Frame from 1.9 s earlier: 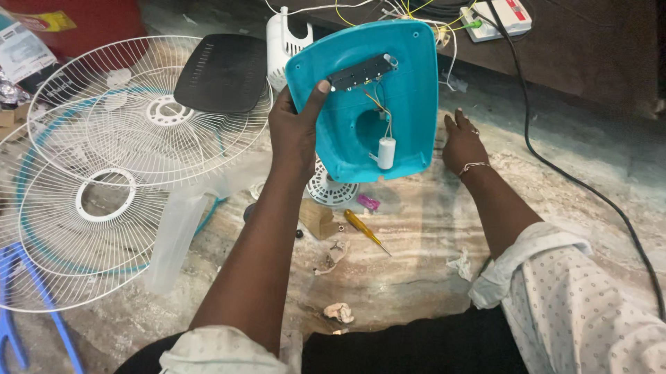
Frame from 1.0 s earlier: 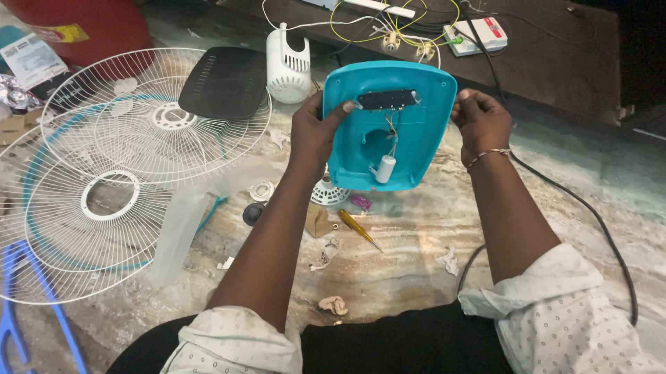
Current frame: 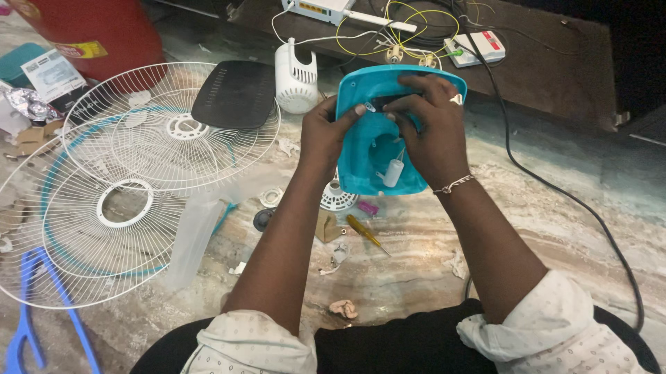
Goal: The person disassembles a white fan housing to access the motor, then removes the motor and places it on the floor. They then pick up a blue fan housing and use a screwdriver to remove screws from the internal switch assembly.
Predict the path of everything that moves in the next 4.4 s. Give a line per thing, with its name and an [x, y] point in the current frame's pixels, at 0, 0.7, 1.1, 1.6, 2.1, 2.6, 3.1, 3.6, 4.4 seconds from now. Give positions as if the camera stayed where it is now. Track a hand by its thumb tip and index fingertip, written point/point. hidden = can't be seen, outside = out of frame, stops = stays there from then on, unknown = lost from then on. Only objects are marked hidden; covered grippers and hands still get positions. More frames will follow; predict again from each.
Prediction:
left hand: [363, 109]/[360, 100] [368, 112]/[365, 106] [368, 112]/[364, 103] [371, 109]/[369, 101] [372, 107]/[369, 100] [380, 111]/[373, 103] [385, 110]/[377, 103] [379, 110]/[376, 100] [380, 106]/[376, 99]
right hand: [391, 119]/[389, 110] [390, 120]/[386, 113] [381, 118]/[382, 109] [381, 115]/[383, 106] [376, 113]/[383, 107] [380, 111]/[387, 106] stops

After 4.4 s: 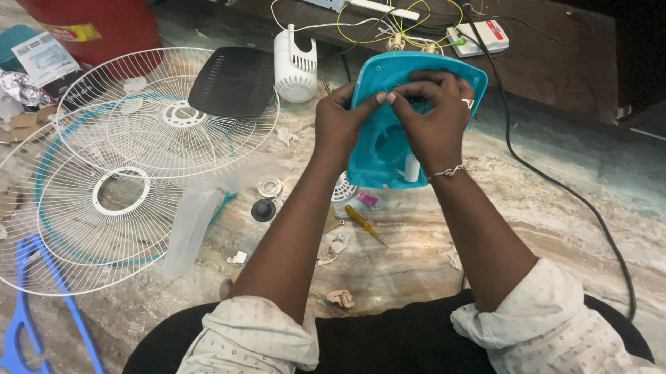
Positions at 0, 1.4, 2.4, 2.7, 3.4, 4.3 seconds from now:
yellow-handled screwdriver: [363, 223] [363, 223] [372, 215] [406, 152] [410, 119] [415, 121]
left hand: [384, 96]/[380, 89] [363, 96]/[362, 90] [365, 98]/[361, 85] [368, 97]/[364, 87] stops
right hand: [389, 99]/[397, 91] [364, 210]/[362, 202] [368, 227]/[361, 192] [383, 169]/[393, 153] [400, 122]/[408, 105] [402, 120]/[416, 107]

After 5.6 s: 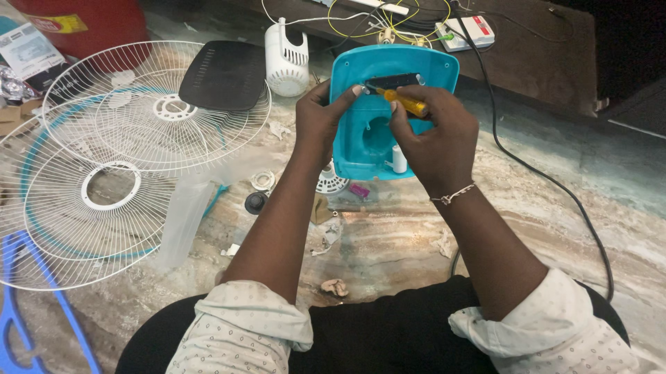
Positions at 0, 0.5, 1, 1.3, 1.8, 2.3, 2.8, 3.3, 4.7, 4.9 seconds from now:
yellow-handled screwdriver: [399, 100] [398, 101] [390, 110] [387, 111] [391, 106] [397, 109] [398, 114] [397, 108] [395, 113] [394, 116]
left hand: [359, 90]/[355, 85] [358, 90]/[356, 85] [355, 88]/[352, 84] [356, 89]/[354, 83] [359, 92]/[356, 84] [365, 95]/[363, 89] [368, 98]/[364, 96] [366, 99]/[363, 95] [363, 97]/[360, 89] [367, 99]/[363, 94]
right hand: [394, 105]/[402, 92] [390, 107]/[399, 94] [377, 117]/[389, 104] [377, 117]/[389, 105] [390, 109]/[400, 103] [392, 110]/[398, 94] [385, 111]/[399, 110] [387, 113]/[403, 104] [394, 112]/[407, 119] [385, 120]/[404, 102]

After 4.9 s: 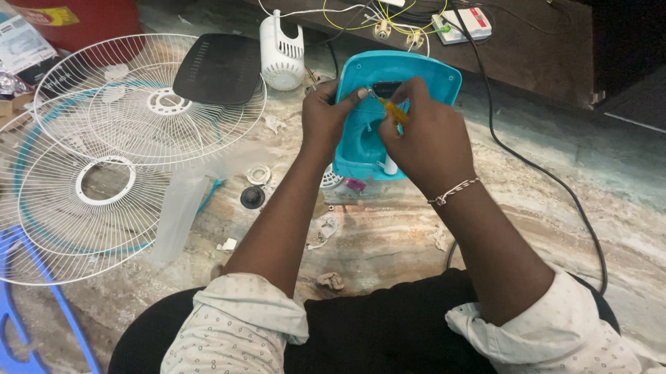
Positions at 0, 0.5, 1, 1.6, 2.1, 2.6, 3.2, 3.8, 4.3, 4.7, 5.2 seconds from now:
right hand: [383, 114]/[402, 96] [383, 118]/[402, 107] [387, 115]/[400, 113] [387, 111]/[406, 98] [392, 109]/[405, 105] [388, 112]/[405, 108] [393, 118]/[414, 102] [394, 115]/[410, 103] [395, 106]/[405, 113] [397, 107]/[411, 106] [399, 113]/[409, 99]

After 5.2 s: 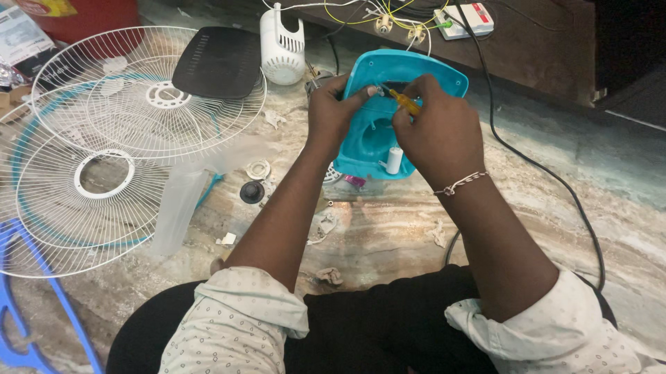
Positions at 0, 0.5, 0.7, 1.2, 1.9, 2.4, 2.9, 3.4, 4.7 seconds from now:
right hand: [400, 109]/[411, 96] [398, 105]/[409, 102] [398, 107]/[411, 103] [401, 111]/[415, 103] [402, 106]/[413, 105] [399, 116]/[415, 105] [403, 110]/[412, 120] [399, 115]/[410, 108] [394, 107]/[401, 111]

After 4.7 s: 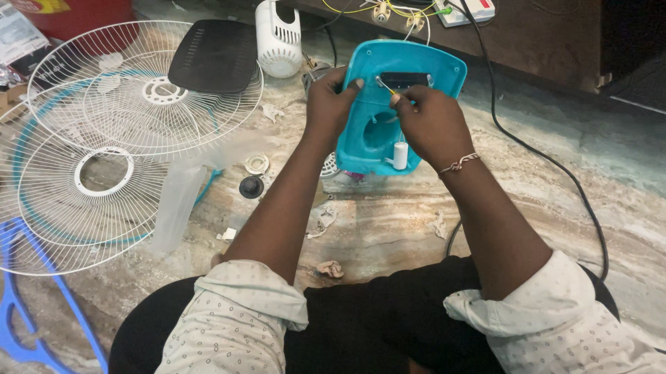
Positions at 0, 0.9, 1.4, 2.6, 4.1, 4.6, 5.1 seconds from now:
teal plastic fan base housing: [398, 106] [380, 118] [379, 142] [360, 140] [337, 118] [334, 122] [331, 124]
yellow-handled screwdriver: [396, 97] [449, 95] [444, 111] [428, 118] [411, 100] [406, 101] [398, 103]
left hand: [361, 82]/[362, 71] [344, 93]/[341, 85] [330, 160]/[321, 142] [296, 194]/[286, 197] [358, 101]/[361, 116] [355, 107]/[372, 113] [365, 98]/[358, 129]
right hand: [392, 98]/[400, 103] [429, 102]/[431, 91] [426, 119]/[428, 107] [408, 122]/[409, 115] [387, 101]/[391, 98] [382, 104]/[387, 101] [375, 107]/[381, 101]

